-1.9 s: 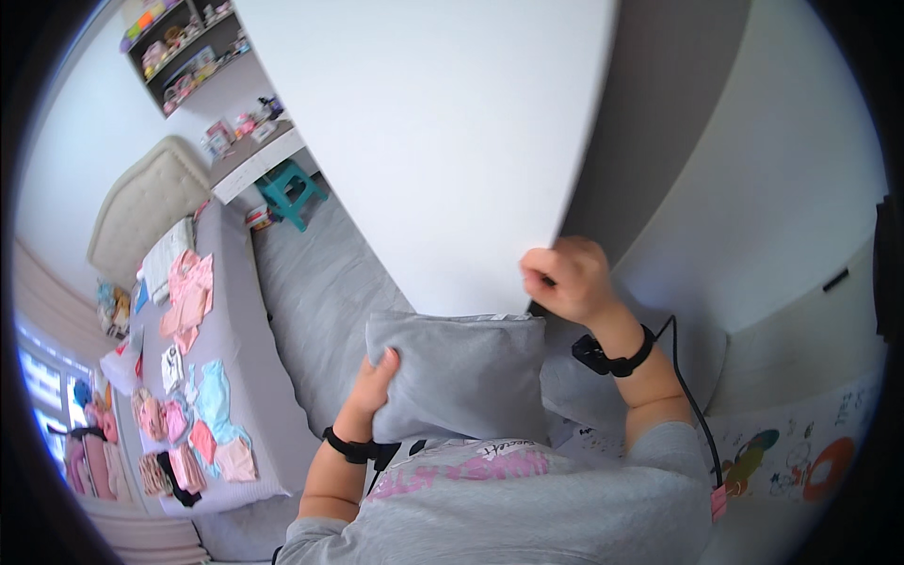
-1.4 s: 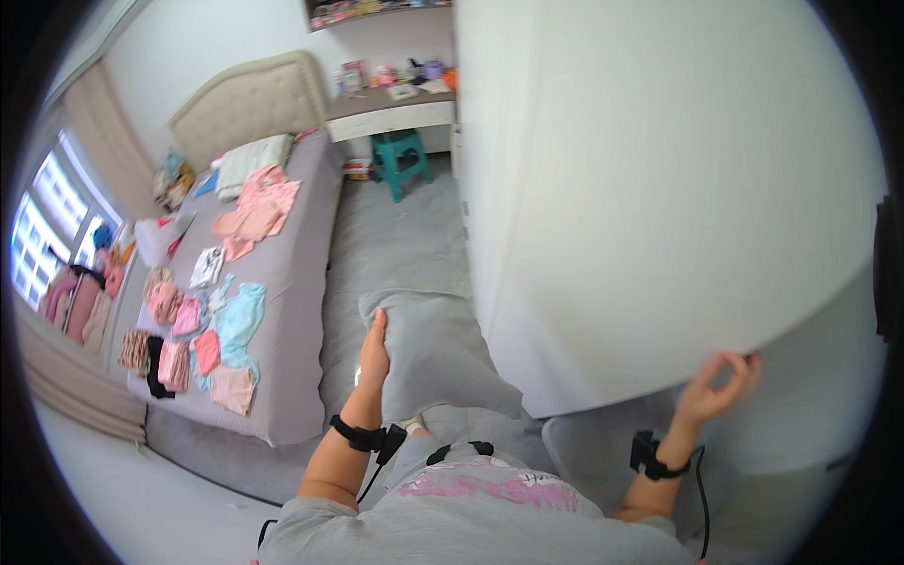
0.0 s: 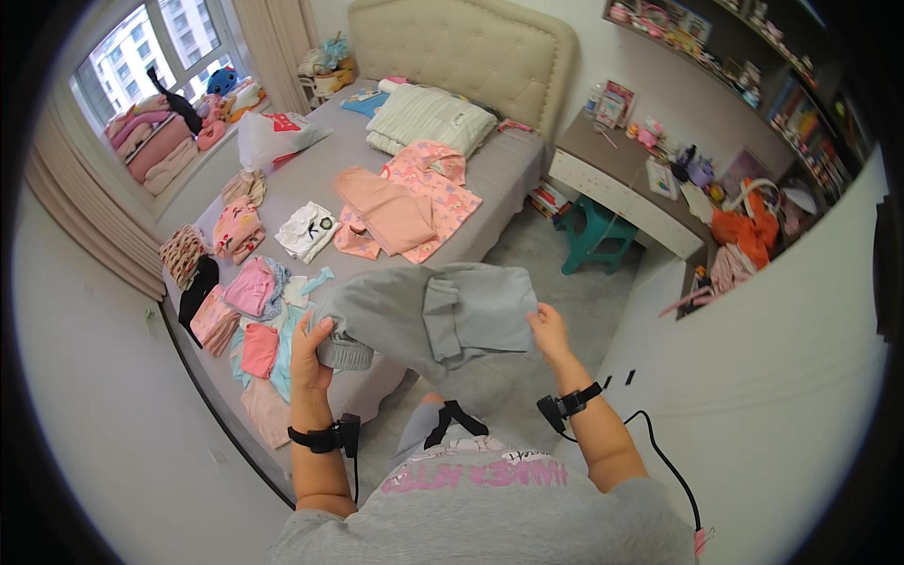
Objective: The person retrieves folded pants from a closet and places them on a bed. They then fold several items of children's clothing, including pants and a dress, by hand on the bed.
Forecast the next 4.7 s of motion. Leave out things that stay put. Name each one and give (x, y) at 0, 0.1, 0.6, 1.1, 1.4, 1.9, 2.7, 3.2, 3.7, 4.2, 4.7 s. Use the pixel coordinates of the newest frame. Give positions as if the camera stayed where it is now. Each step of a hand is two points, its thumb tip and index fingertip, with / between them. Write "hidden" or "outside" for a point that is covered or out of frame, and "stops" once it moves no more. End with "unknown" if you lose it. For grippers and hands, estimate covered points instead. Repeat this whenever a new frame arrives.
gray sweatpants: (417, 314) (391, 276) (349, 201) (324, 173) (316, 147) (322, 157) (279, 101) (292, 73) (303, 83) (239, 159) (263, 267)
left hand: (328, 320)/(333, 301) (323, 288)/(326, 268) (346, 200)/(351, 179) (291, 166)/(290, 163) (273, 137)/(274, 141) (295, 146)/(290, 152) (195, 83)/(197, 95) (250, 25)/(248, 37) (263, 33)/(252, 46) (136, 135)/(130, 134) (152, 238)/(148, 268)
right hand: (527, 314)/(529, 305) (506, 298)/(513, 285) (365, 212)/(353, 191) (332, 162)/(320, 160) (305, 131)/(305, 125) (310, 143)/(300, 139) (267, 33)/(268, 41) (262, 31)/(261, 30) (268, 46)/(265, 42) (305, 104)/(302, 108) (368, 205)/(370, 203)

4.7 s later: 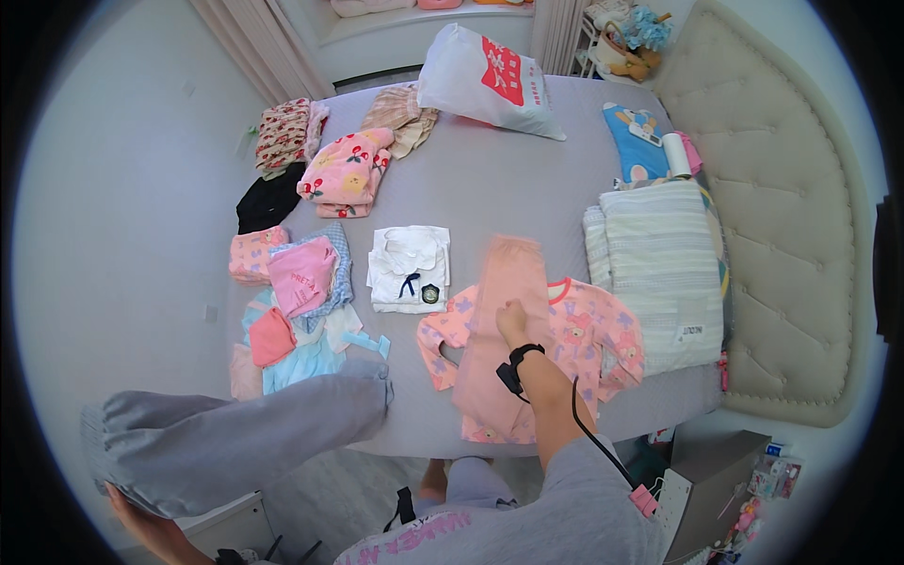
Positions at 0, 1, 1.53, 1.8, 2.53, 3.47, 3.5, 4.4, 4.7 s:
gray sweatpants: (240, 441) (279, 396) (278, 404) (281, 432) (291, 392) (316, 408) (316, 396) (253, 441) (199, 445)
dusty pink pants: (487, 395) (492, 361) (513, 356) (518, 489) (304, 556) (342, 507) (345, 501) (307, 517) (214, 543)
peach pants: (501, 325) (520, 264) (579, 294) (619, 365) (200, 512) (284, 441) (291, 441) outside outside
left hand: (105, 488)/(107, 465) (174, 436)/(179, 449) (191, 426)/(184, 402) (225, 417)/(216, 397) (313, 427)/(306, 390) (345, 445)/(337, 427) (343, 434)/(335, 420) (275, 478)/(271, 469) (122, 413)/(114, 413)
right hand: (501, 308)/(507, 302) (520, 262)/(528, 261) (569, 335)/(575, 318) (578, 463)/(598, 418) (272, 503)/(261, 450) (383, 426)/(386, 388) (394, 426)/(395, 390) (279, 483)/(267, 435) (299, 423)/(293, 370)

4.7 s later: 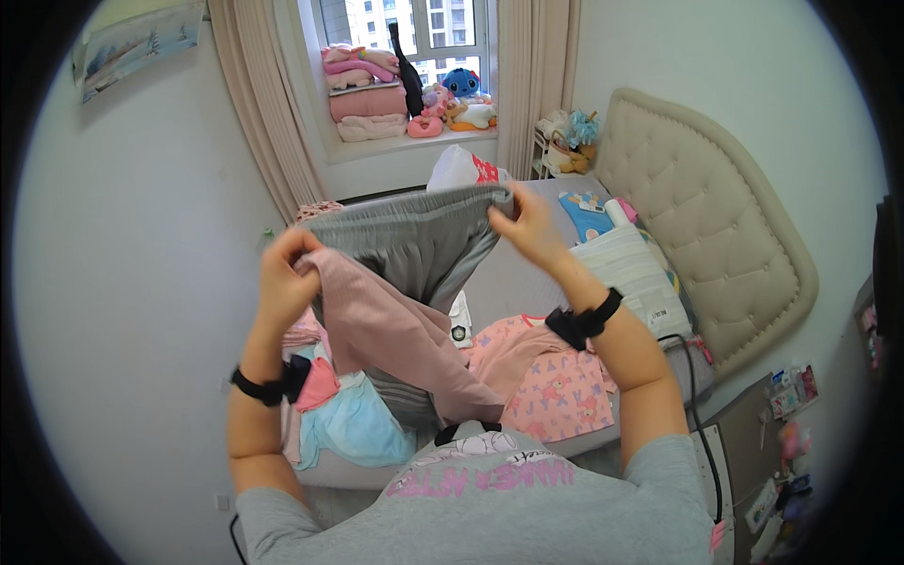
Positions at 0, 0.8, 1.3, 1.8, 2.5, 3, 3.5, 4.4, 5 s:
gray sweatpants: (417, 254) (385, 247) (404, 236) (371, 351) (419, 143) (425, 188) (397, 344) (385, 241) (443, 115)
dusty pink pants: (395, 332) (358, 282) (386, 247) (456, 281) (447, 258) (446, 290) (445, 335) (443, 222) (478, 218)
left hand: (325, 260)/(316, 257) (333, 153)/(318, 156) (347, 142)/(335, 148) (334, 263)/(333, 257) (324, 195)/(310, 206) (344, 238)/(323, 240) (420, 250)/(412, 243) (471, 348)/(477, 326) (440, 331)/(446, 313)
right hand: (492, 211)/(492, 195) (369, 330)/(374, 291) (390, 294)/(399, 273) (537, 170)/(530, 175) (567, 158)/(577, 157) (578, 199)/(591, 189) (419, 252)/(428, 224) (399, 83)/(424, 58) (442, 20)/(463, 15)

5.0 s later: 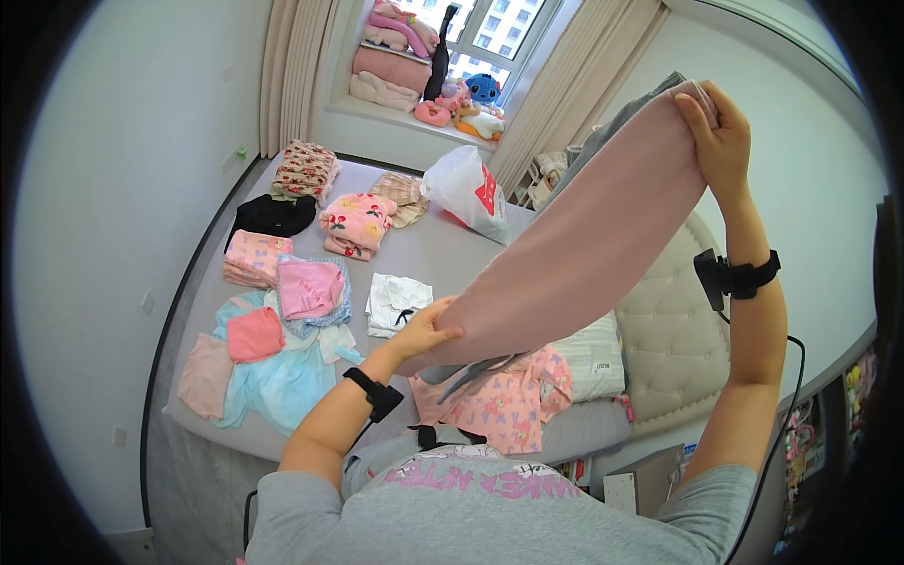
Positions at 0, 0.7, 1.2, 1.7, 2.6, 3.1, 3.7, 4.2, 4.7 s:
gray sweatpants: (600, 148) (644, 171) (707, 175) (653, 326) (615, 360) (613, 325) (532, 380) (396, 351) (376, 369)
dusty pink pants: (586, 247) (625, 281) (605, 298) (635, 294) (626, 298) (627, 296) (587, 293) stops
left hand: (462, 329)/(467, 312) (460, 383)/(452, 381) (395, 373)/(390, 372) (370, 350)/(364, 345) (351, 352)/(341, 350) (362, 344)/(352, 340) (367, 319)/(357, 307) (375, 304)/(374, 310) (354, 331)/(348, 334)
right hand: (678, 98)/(683, 101) (752, 74)/(756, 100) (786, 147)/(783, 135) (800, 193)/(793, 199) (756, 224)/(750, 228) (743, 218)/(735, 219) (758, 217)/(743, 216) (754, 215)/(745, 220) (734, 205)/(729, 207)

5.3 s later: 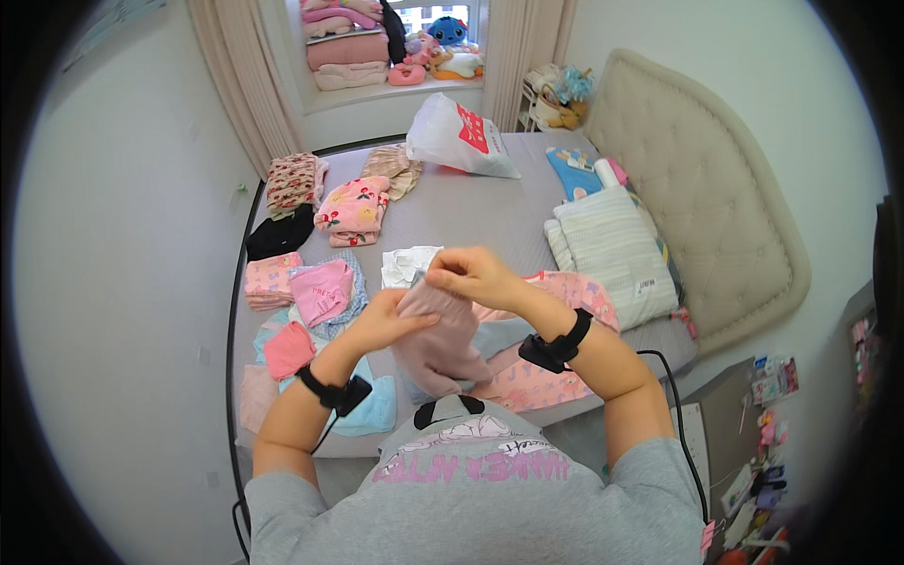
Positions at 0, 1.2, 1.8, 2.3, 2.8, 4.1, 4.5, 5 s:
gray sweatpants: (494, 336) (477, 342) (356, 393) (385, 380) (364, 349) (419, 344) (430, 349) (401, 363)
dusty pink pants: (441, 339) (345, 375) (471, 339) (552, 384) stops
peach pants: (501, 374) (501, 374) (501, 374) (501, 374) (533, 264) (452, 367) (447, 400) (426, 398)
left hand: (434, 326)/(434, 302) (187, 393)/(176, 352) (317, 365)/(302, 366) (253, 353)/(254, 367) (208, 326)/(206, 331) (411, 387)/(408, 364) (415, 413)/(406, 387) (371, 416)/(359, 387)
right hand: (430, 286)/(436, 282) (457, 379)/(441, 377) (551, 312)/(536, 302) (577, 337)/(583, 335) (551, 310)/(551, 310) (462, 320)/(455, 306) (466, 359)/(453, 359) (449, 342)/(445, 336)

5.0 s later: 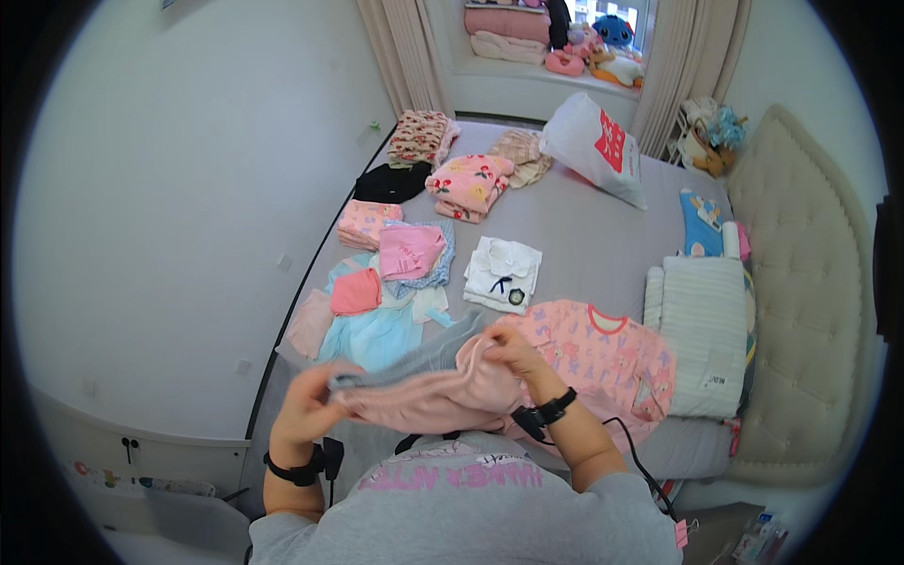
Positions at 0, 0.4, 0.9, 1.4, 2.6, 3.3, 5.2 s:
gray sweatpants: (417, 363) (402, 284) (420, 226) (571, 290) (455, 63) (425, 145) (431, 166)
peach pants: (438, 398) (403, 359) (421, 337) (490, 90) (477, 223) (452, 302) (476, 242)
left hand: (354, 400)/(357, 371) (318, 328)/(293, 299) (325, 291)/(320, 279) (222, 25)/(226, 32) (313, 100)/(327, 69) (417, 172)/(419, 152) (446, 361)/(443, 349)
right hand: (482, 360)/(482, 352) (490, 331)/(493, 304) (541, 235)/(547, 217) outside (664, 120)/(663, 89) (404, 219)/(435, 147) outside

